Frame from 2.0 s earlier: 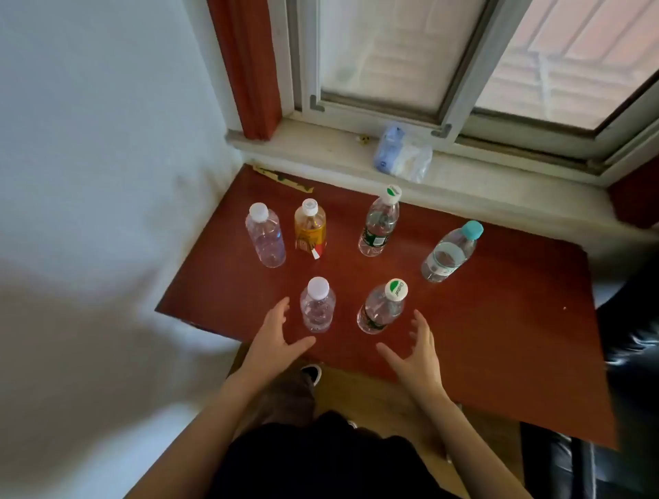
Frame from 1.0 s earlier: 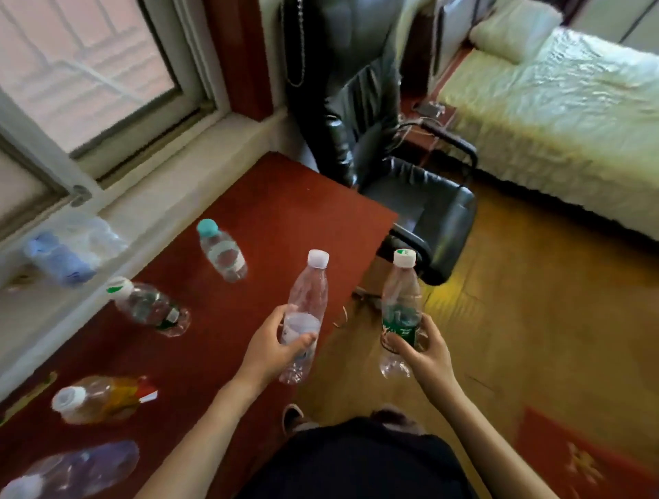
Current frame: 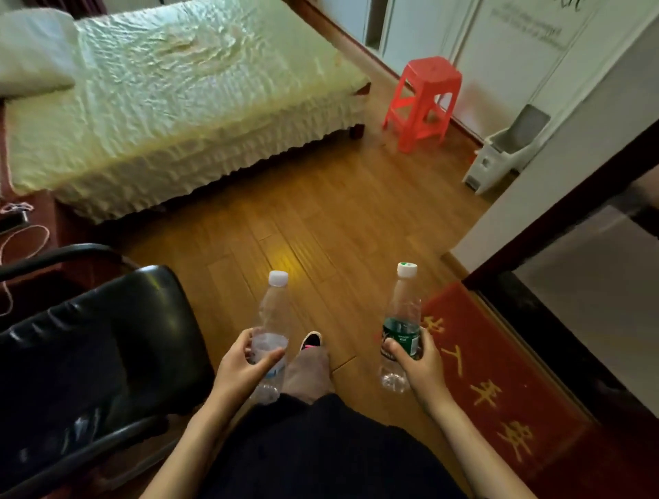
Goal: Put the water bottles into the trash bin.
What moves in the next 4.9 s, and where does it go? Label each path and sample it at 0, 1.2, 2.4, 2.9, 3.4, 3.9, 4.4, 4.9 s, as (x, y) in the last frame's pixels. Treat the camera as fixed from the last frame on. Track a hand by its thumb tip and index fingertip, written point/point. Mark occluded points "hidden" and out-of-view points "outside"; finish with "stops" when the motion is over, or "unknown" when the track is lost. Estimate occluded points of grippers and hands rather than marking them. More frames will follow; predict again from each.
clear bottle with pale label and white cap: (271, 337) (376, 65) (517, 33) (528, 89) (514, 147) (499, 165) (496, 176) (491, 179)
green-label water bottle with white cap: (401, 328) (463, 59) (577, 35) (574, 89) (533, 142) (534, 137) (532, 136) (536, 127)
left hand: (286, 350)/(273, 335) (388, 55)/(380, 55) (530, 16)/(524, 21) (539, 73)/(532, 77) (517, 139)/(521, 134) (503, 157)/(501, 154) (500, 168)/(498, 166) (504, 131)/(507, 130)
right hand: (386, 343)/(399, 327) (454, 60)/(463, 63) (566, 36)/(576, 42) (562, 89)/(569, 98) (529, 139)/(527, 152) (525, 144)/(533, 140) (526, 139)/(526, 144) (523, 133)/(533, 131)

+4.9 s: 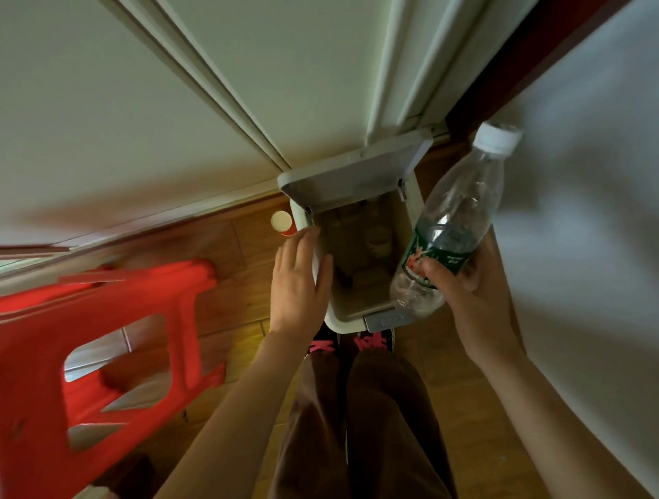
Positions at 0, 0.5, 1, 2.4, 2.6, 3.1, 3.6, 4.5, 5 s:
green-label water bottle with white cap: (450, 226) (354, 239) (323, 241) hidden hidden hidden hidden hidden hidden
left hand: (326, 253)/(317, 229) (313, 259)/(295, 231) (272, 289)/(277, 265) unknown
right hand: (421, 264)/(444, 224) (349, 274)/(361, 243) (380, 273)/(399, 235) unknown

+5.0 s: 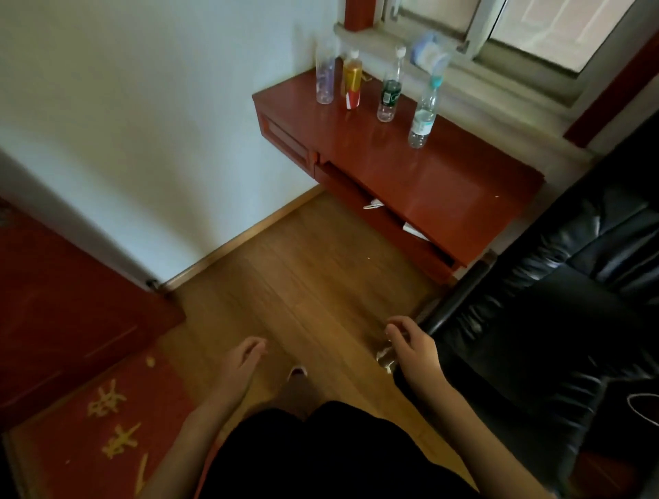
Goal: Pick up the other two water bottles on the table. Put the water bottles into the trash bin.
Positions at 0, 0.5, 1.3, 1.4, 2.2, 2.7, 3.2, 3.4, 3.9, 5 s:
green-label water bottle with white cap: (390, 88) (390, 88) (390, 88) (390, 88) (386, 66) (341, 104) (361, 164) (347, 223) (363, 365) outside
water bottle with teal cap: (424, 115) (424, 115) (424, 115) (424, 115) (413, 90) (347, 152) (291, 220) (255, 279) (221, 462) outside
left hand: (265, 343)/(272, 347) (291, 179)/(297, 186) (368, 95)/(365, 93) (376, 95)/(369, 88) (386, 71)/(391, 70) (342, 104)/(345, 113) (362, 165)/(363, 173) (349, 225)/(349, 233) (363, 373)/(363, 372) unknown
right hand: (388, 324)/(383, 323) (373, 204)/(370, 203) (411, 120)/(434, 117) (412, 116)/(440, 115) (405, 84)/(414, 97) (345, 149)/(347, 158) (295, 216)/(292, 226) (258, 276)/(258, 281) (226, 458)/(226, 461) outside

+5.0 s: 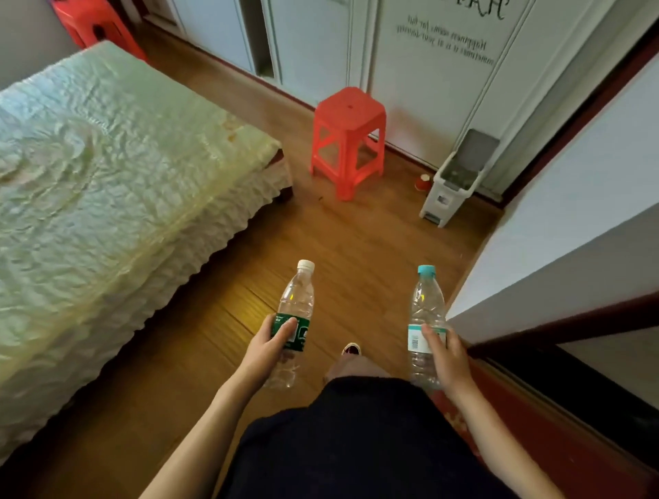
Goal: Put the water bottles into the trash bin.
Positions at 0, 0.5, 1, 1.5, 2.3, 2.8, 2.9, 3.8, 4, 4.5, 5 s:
green-label water bottle with white cap: (291, 325) (306, 194) (368, 69) (439, 77) (468, 142) (465, 175) (462, 177) (458, 193) stops
water bottle with teal cap: (426, 328) (414, 188) (448, 122) (505, 117) (496, 162) (481, 183) (481, 180) (479, 182) (479, 181) (470, 176) (457, 175)
left hand: (297, 320)/(296, 315) (310, 187)/(304, 193) (370, 69)/(370, 68) (443, 74)/(440, 80) (471, 142)/(468, 143) (463, 179)/(460, 175) (460, 181)/(455, 178) (459, 195)/(453, 194) (459, 194)/(453, 194) (444, 158)/(443, 160) (443, 164)/(441, 170)
right hand: (421, 327)/(423, 325) (412, 185)/(414, 190) (446, 117)/(449, 128) (505, 112)/(504, 123) (496, 158)/(494, 167) (483, 181)/(479, 185) (484, 175)/(479, 183) (479, 180)/(478, 184) (479, 179)/(478, 183) (469, 173)/(469, 178) (456, 168)/(456, 178)

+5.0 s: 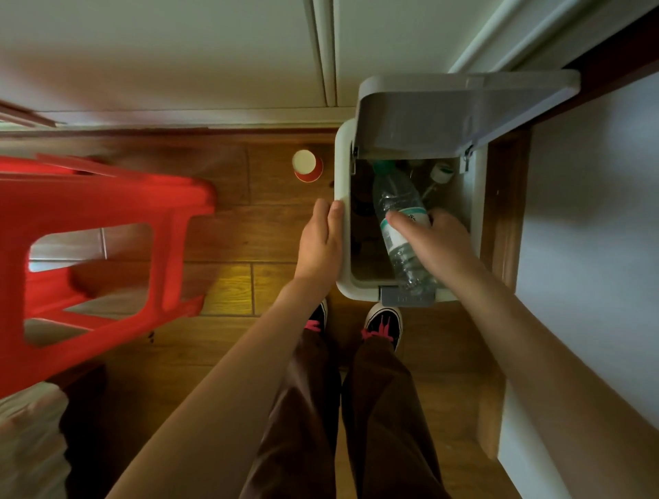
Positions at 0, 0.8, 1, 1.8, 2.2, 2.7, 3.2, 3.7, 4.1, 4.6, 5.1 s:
water bottle with teal cap: (403, 224) (366, 211) (369, 208) (405, 251) (405, 251) (405, 251) (405, 251) hidden hidden hidden hidden
right hand: (390, 209)/(402, 221) (368, 231)/(380, 213) (372, 226)/(384, 211) unknown

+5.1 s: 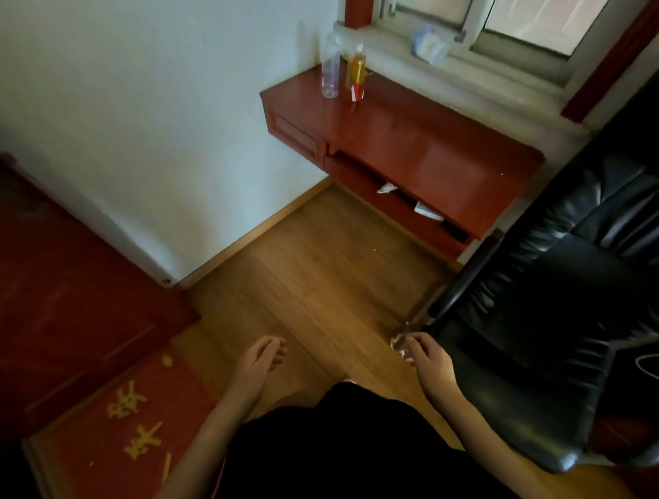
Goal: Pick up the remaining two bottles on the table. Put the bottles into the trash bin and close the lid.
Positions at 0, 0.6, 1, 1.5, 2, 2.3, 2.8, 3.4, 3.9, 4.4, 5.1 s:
clear bottle with blue-purple print: (331, 68) (331, 68) (331, 68) (331, 68) (330, 72) (319, 55) (243, 85) (178, 261) (251, 424) outside hidden
yellow and red label tea bottle: (356, 75) (356, 75) (356, 75) (356, 75) (358, 77) (353, 66) (277, 67) (170, 198) (116, 397) outside hidden
left hand: (275, 343)/(287, 348) (267, 208)/(276, 211) (281, 126)/(288, 127) (308, 75)/(311, 79) (335, 76)/(327, 64) (326, 52)/(320, 52) (244, 76)/(243, 84) (174, 245)/(171, 272) (240, 423)/(247, 431) outside unknown
right hand: (407, 337)/(401, 340) (358, 190)/(353, 194) (356, 142)/(351, 145) (357, 83)/(362, 82) (347, 80)/(360, 73) (345, 70)/(352, 65) (278, 73)/(275, 65) (183, 204)/(165, 198) (137, 386)/(114, 408) outside unknown

